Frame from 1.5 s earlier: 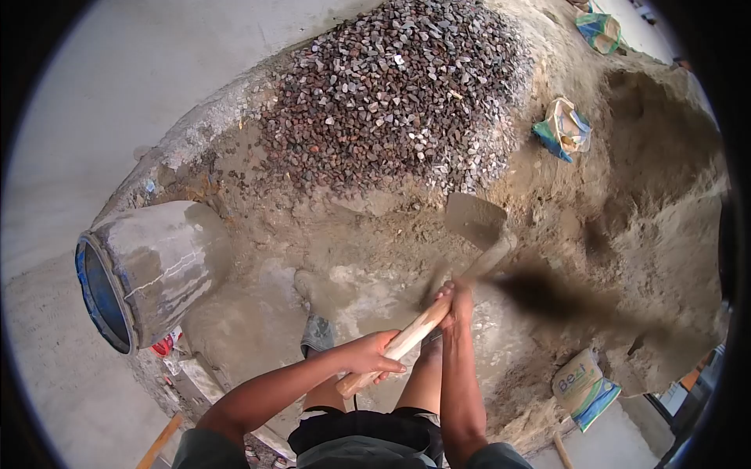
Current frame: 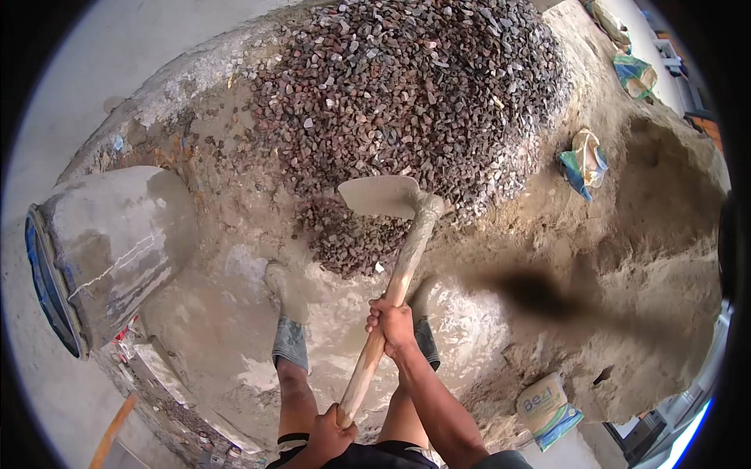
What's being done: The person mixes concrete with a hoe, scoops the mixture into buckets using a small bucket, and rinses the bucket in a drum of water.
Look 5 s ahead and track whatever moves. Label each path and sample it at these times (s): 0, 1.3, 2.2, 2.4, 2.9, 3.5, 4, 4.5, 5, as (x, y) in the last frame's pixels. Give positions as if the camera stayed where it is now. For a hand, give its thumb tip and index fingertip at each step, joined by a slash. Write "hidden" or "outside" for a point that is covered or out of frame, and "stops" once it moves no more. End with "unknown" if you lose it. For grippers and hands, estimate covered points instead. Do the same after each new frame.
wooden-handled hoe: (402, 276) (453, 130) (476, 203) (440, 200) (415, 313) (405, 316) (355, 314) (300, 346) (322, 367)
left hand: (352, 422)/(343, 414) (389, 264)/(386, 251) (402, 325)/(401, 312) (402, 300)/(402, 290) (338, 400)/(337, 391) (350, 334)/(351, 323) (304, 347)/(302, 337) (257, 386)/(253, 380) (272, 422)/(267, 416)
right hand: (373, 301)/(376, 304) (434, 130)/(435, 138) (450, 204)/(460, 206) (440, 172)/(441, 178) (378, 328)/(383, 329) (426, 297)/(425, 299) (373, 289)/(373, 295) (304, 329)/(304, 332) (306, 369)/(306, 371)

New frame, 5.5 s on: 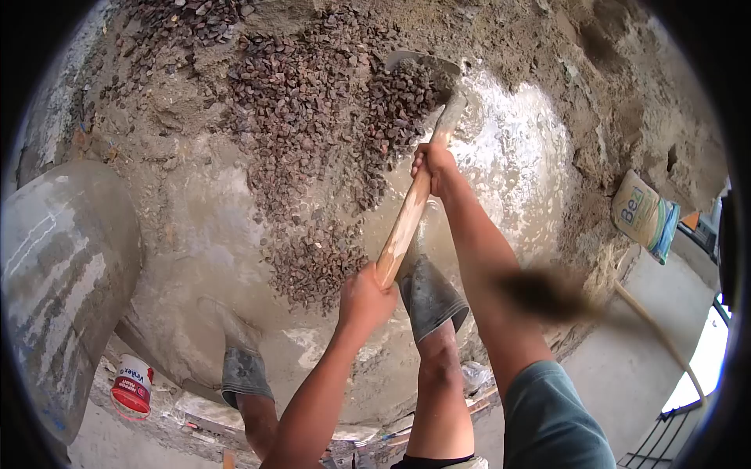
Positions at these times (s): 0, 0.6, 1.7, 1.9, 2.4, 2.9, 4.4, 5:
wooden-handled hoe: (422, 182) (320, 352) (314, 283) (341, 328) (254, 184) (311, 309) (324, 351) (333, 356)
left hand: (390, 287)/(378, 275) (285, 467)/(277, 453) (341, 412)/(338, 408) (374, 436)/(367, 430) (236, 293)/(229, 282) (375, 425)/(371, 428) (325, 433)/(321, 428) (330, 425)/(326, 423)
right hand: (417, 149)/(419, 153) (301, 358)/(302, 361) (305, 298)/(309, 304) (330, 347)/(335, 343) (255, 147)/(257, 152) (307, 328)/(315, 330) (323, 316)/(323, 320) (327, 307)/(329, 308)

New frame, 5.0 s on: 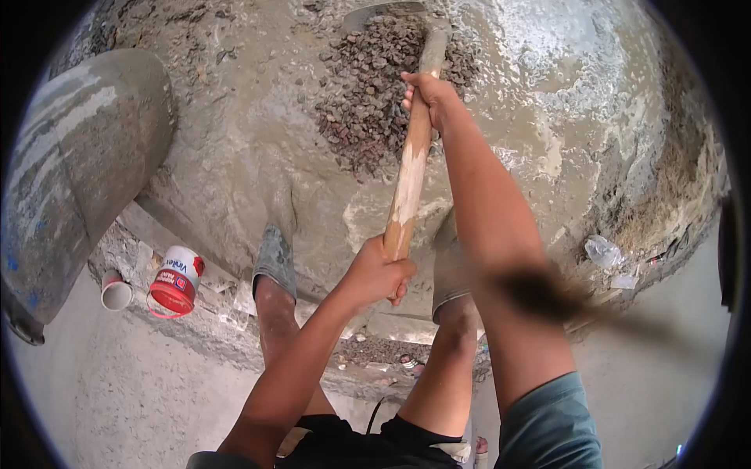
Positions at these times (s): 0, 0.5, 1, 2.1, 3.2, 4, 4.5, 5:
wooden-handled hoe: (418, 131) (374, 241) (457, 39) (338, 273) (290, 291) (306, 227) (323, 240) (371, 296)
left hand: (416, 267)/(408, 262) (357, 374)/(353, 373) (425, 143)/(412, 131) (265, 356)/(261, 344) (249, 389)/(252, 380) (322, 337)/(322, 326) (350, 334)/(346, 324) (424, 387)/(424, 378)
right hand: (402, 78)/(406, 82) (363, 243)/(368, 245) outside/(458, 4) (343, 245)/(350, 245) (288, 269)/(293, 270) (301, 192)/(302, 195) (311, 198)/(315, 198) (360, 291)/(364, 290)

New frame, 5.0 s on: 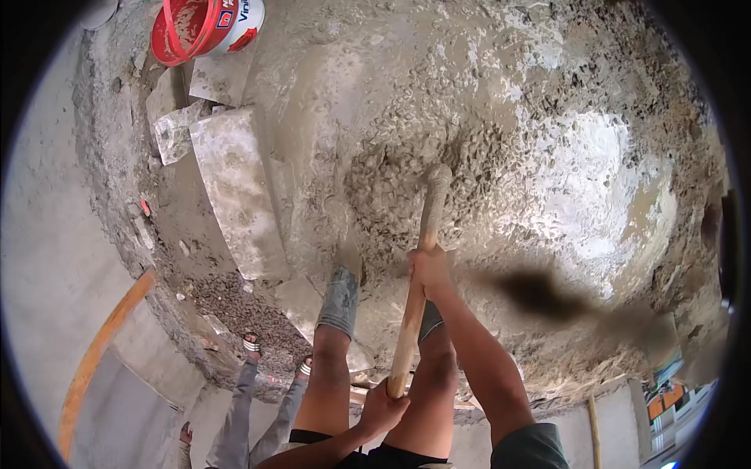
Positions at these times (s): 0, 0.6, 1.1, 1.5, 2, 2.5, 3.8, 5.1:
wooden-handled hoe: (422, 267) (377, 153) (429, 249) (430, 242) (519, 350) (529, 359) (491, 370) (372, 288)
left hand: (406, 398)/(400, 387) (355, 269)/(349, 265) (394, 411)/(386, 386) (370, 342)/(366, 334) (440, 439)/(439, 425) (505, 380)/(508, 374) (448, 375)/(445, 375) (366, 120)/(381, 110)
right hand: (412, 253)/(415, 255) (375, 115)/(377, 120) (411, 246)/(415, 249) (435, 207)/(432, 211) (521, 336)/(519, 338) (539, 346)/(534, 343) (506, 365)/(504, 372) (424, 277)/(417, 273)

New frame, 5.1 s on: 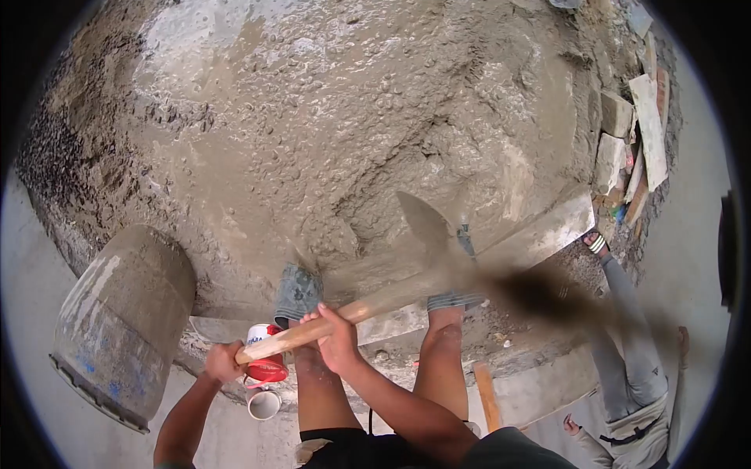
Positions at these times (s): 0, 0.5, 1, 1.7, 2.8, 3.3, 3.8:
wooden-handled hoe: (370, 306) (516, 124) (398, 240) (381, 264) (319, 295) (485, 150) (538, 163)
left hand: (250, 357)/(245, 352) (485, 213)/(477, 204) (347, 343)/(342, 332) (294, 329)/(287, 319) (248, 392)/(247, 383) (376, 249)/(367, 239) (512, 255)/(505, 248)
right hand: (322, 305)/(321, 309) (513, 92)/(511, 95) (393, 220)/(391, 224) (376, 241)/(383, 247) (309, 282)/(310, 285) (475, 131)/(475, 137) (535, 130)/(532, 133)

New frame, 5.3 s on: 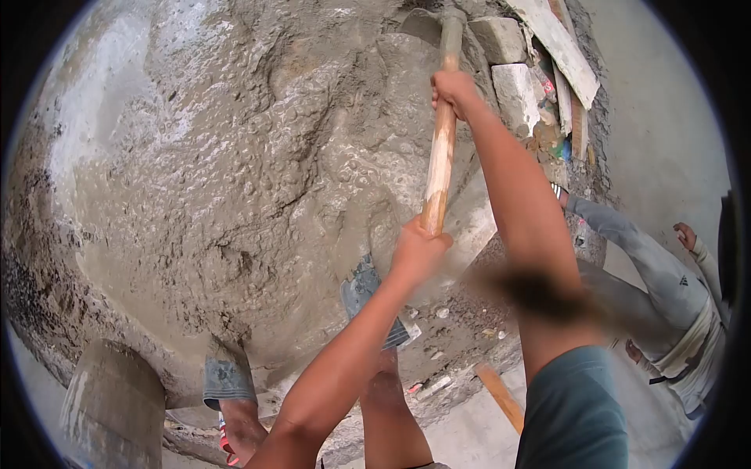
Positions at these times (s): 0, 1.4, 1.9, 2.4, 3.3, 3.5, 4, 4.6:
wooden-handled hoe: (446, 114) (399, 118) (316, 243) (213, 399) (381, 187) (331, 255) (210, 367) (420, 211)
left hand: (448, 240)/(438, 237) (352, 246)/(344, 229) (267, 352)/(265, 343) outside/(191, 462) (331, 285)/(324, 274) (274, 366)/(273, 352) (167, 453)/(163, 443) (390, 309)/(385, 301)
right hand: (430, 82)/(431, 87) (398, 78)/(404, 86) (324, 212)/(324, 217) (208, 381)/(210, 384) (384, 162)/(387, 165) (337, 239)/(340, 236) (193, 370)/(199, 371) (418, 174)/(419, 176)

